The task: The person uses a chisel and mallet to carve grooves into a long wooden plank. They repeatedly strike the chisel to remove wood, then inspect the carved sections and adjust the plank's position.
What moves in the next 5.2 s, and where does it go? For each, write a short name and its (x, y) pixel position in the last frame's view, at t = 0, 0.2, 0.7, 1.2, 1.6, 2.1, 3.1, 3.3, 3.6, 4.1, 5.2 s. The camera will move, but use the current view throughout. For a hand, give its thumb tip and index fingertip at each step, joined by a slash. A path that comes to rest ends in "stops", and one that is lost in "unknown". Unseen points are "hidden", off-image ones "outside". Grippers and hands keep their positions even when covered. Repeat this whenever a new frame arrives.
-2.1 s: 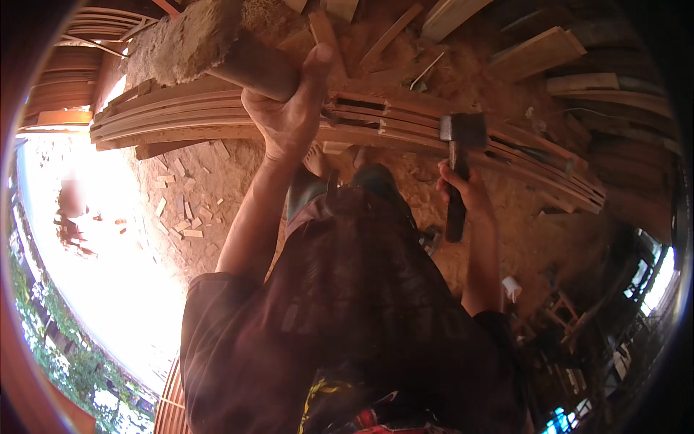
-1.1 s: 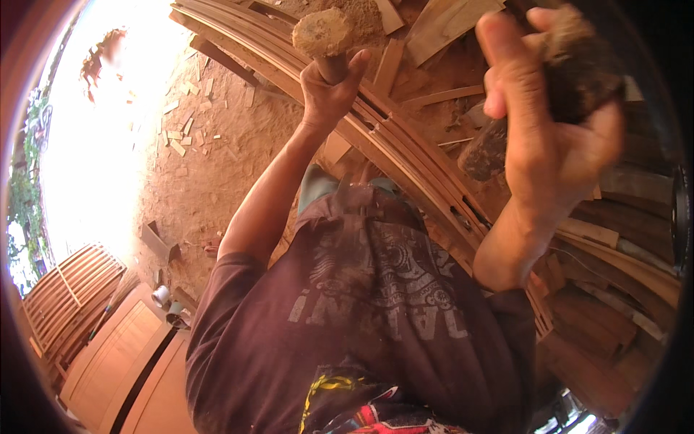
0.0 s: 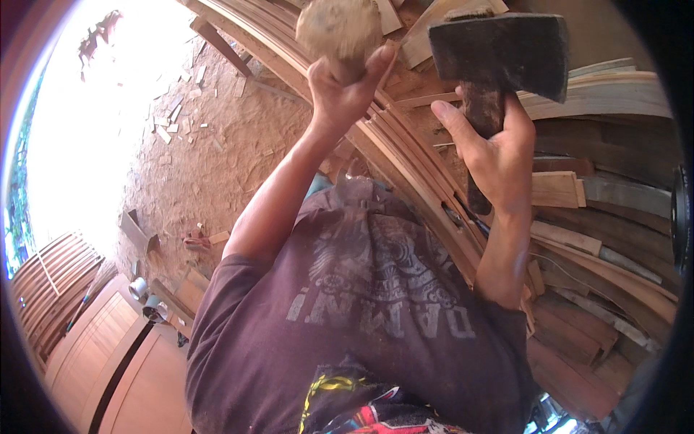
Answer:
large chisel with mushroomed wooden handle: (346, 65) (340, 56) (322, 50) (362, 77) (371, 75) (336, 35) (380, 78) (386, 77) (373, 78) (352, 91) (389, 121)
hatchet with dark handle: (486, 92) (482, 81) (505, 75) (424, 38) (509, 47) (521, 70) (441, 29) (646, 97) (470, 85) (429, 182) (402, 91)
left hand: (386, 50)/(372, 72) (376, 45)/(368, 64) (369, 41)/(356, 61) (397, 63)/(389, 62) (399, 62)/(390, 66) (386, 30)/(374, 50) (406, 74)/(397, 68) (411, 80)/(402, 68) (402, 70)/(396, 67) (395, 102)/(381, 101) (290, 75)/(316, 42)
right hand: (439, 104)/(459, 91) (435, 94)/(456, 75) (455, 82)/(474, 67) (419, 68)/(433, 41) (470, 65)/(480, 39) (475, 79)/(491, 65) (438, 67)/(448, 36) (572, 22)/outside (438, 107)/(451, 93) (411, 191)/(435, 181) (387, 126)/(397, 115)

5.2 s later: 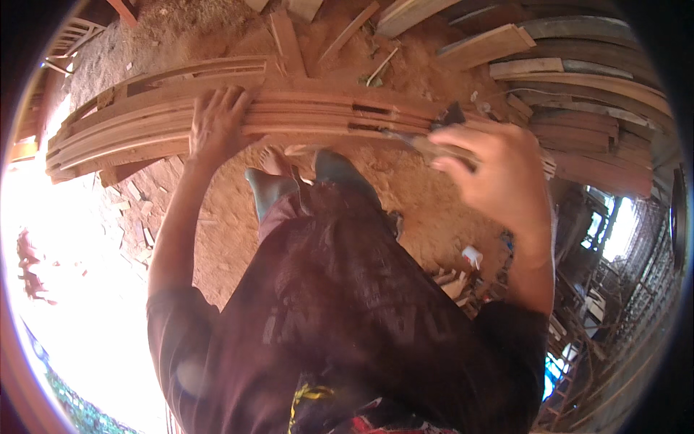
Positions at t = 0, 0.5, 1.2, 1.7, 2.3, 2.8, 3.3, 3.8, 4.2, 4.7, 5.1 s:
large chisel with mushroomed wooden handle: (450, 154) (465, 155) (474, 158) (458, 157) (434, 146) (438, 144) (468, 97) (458, 171) (460, 165) (436, 147) (489, 97)
left hand: (258, 133)/(257, 84) (263, 133)/(263, 84) (258, 138)/(258, 90) (263, 139)/(262, 89) (265, 135)/(263, 86) (263, 131)/(262, 82) (268, 135)/(260, 78) (333, 111)/(328, 106) (254, 86)/(233, 62) (255, 87)/(240, 83) (258, 84)/(244, 65)
right hand: (454, 161)/(451, 143) (482, 166)/(488, 151) (512, 186)/(511, 149) (471, 165)/(478, 151) (419, 148)/(435, 142) (414, 142)/(426, 145) (477, 106)/(475, 109) (441, 167)/(448, 162) (417, 150)/(429, 151) (410, 140)/(419, 145) (489, 96)/(469, 104)

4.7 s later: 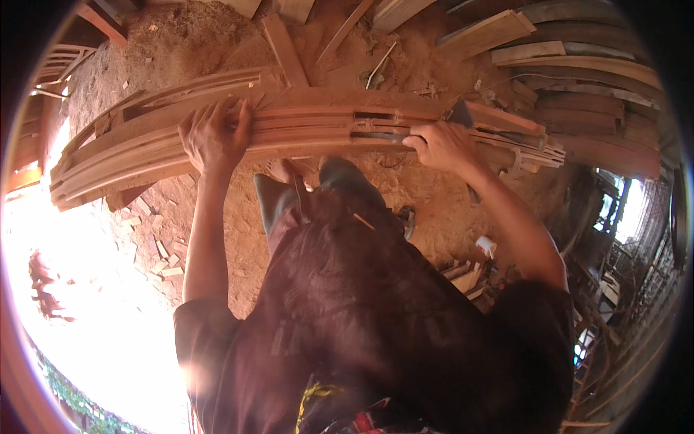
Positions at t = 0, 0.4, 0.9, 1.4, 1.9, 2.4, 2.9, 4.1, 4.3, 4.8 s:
large chisel with mushroomed wooden handle: (439, 144) (477, 80) (435, 167) (446, 172) (462, 158) (430, 143) (459, 127) (463, 169) (460, 170) (434, 156)
left hand: (247, 104)/(232, 101) (250, 101)/(233, 83) (346, 133)/(352, 119) (242, 98)/(233, 91) (242, 101)/(232, 101) (246, 94)/(235, 95) (245, 96)/(235, 100) (246, 100)/(237, 105) (242, 105)/(233, 110) (236, 103)/(228, 106)
right hand: (412, 140)/(421, 143) (489, 92)/(468, 101) (445, 167)/(433, 170) (444, 170)/(452, 171) (445, 143)/(453, 151) (406, 135)/(413, 137) (433, 129)/(431, 133) (485, 181)/(474, 150) (487, 182)/(480, 151) (460, 159)/(457, 139)

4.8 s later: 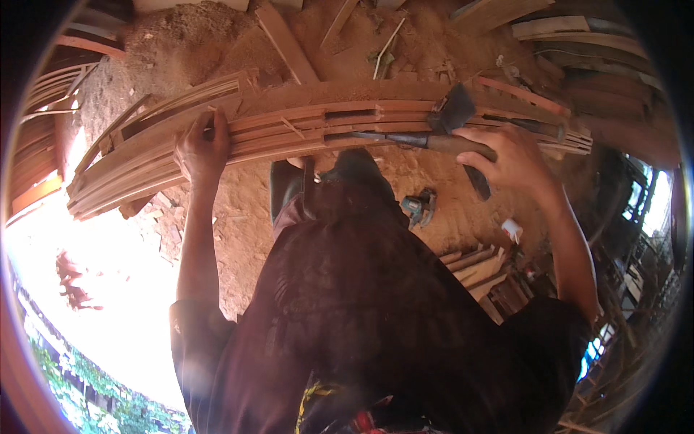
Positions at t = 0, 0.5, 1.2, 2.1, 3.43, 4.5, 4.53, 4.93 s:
large chisel with mushroomed wooden handle: (447, 143) (467, 132) (453, 122) (450, 104) (530, 133) stops
wide wooden board with tenon ends: hidden hidden hidden hidden (323, 137) (351, 160) (355, 154) (326, 155)
left hand: (221, 111)/(215, 113) (218, 111)/(214, 115) (224, 110)/(220, 116) (219, 111)/(215, 112) (288, 243)/(289, 238) (284, 198)/(276, 183) (288, 195)/(280, 179) (296, 184)/(291, 179)
right hand: (461, 156)/(459, 132) (502, 168)/(503, 134) (446, 128)/(458, 112) (440, 105)/(432, 104) (358, 153)/(367, 133) (374, 191)/(375, 164) (377, 191)/(377, 162) (390, 132)/(394, 113)

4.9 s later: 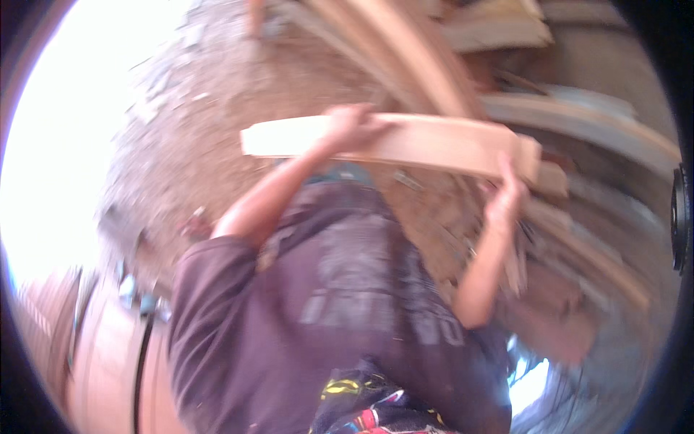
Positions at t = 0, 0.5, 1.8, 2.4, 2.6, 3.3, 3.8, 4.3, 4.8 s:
wide wooden board with tenon ends: (396, 139) (396, 122) (295, 154) (408, 13) (527, 83) (563, 139) (571, 158) (587, 197) (540, 116)
left hand: (394, 125)/(371, 121) (402, 99)/(376, 114) (274, 143)/(282, 141) outside (644, 88)/(611, 40) (649, 241)/(638, 181) (651, 246)/(638, 186) (624, 271)/(630, 207) (637, 183)/(627, 141)
right hand: (505, 158)/(499, 155) (539, 156)/(520, 137) (437, 180)/(444, 150) (455, 156)/(467, 142) (496, 143)/(504, 135) (482, 142)/(489, 138) (481, 146)/(489, 142) (479, 148)/(490, 144) (503, 148)/(506, 141)

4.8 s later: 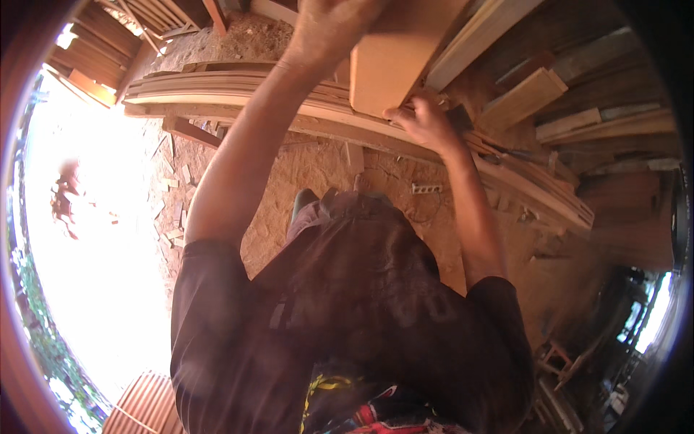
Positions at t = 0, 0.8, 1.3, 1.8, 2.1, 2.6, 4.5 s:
wide wooden board with tenon ends: (401, 43) (464, 46) (529, 116) (567, 182) (546, 185) (518, 183) (399, 51)
left hand: outside (371, 34)/(390, 52) (342, 120)/(339, 90) (347, 93)/(345, 89) (401, 150)/(404, 142) (382, 139)/(383, 129) (339, 22)/(368, 27)

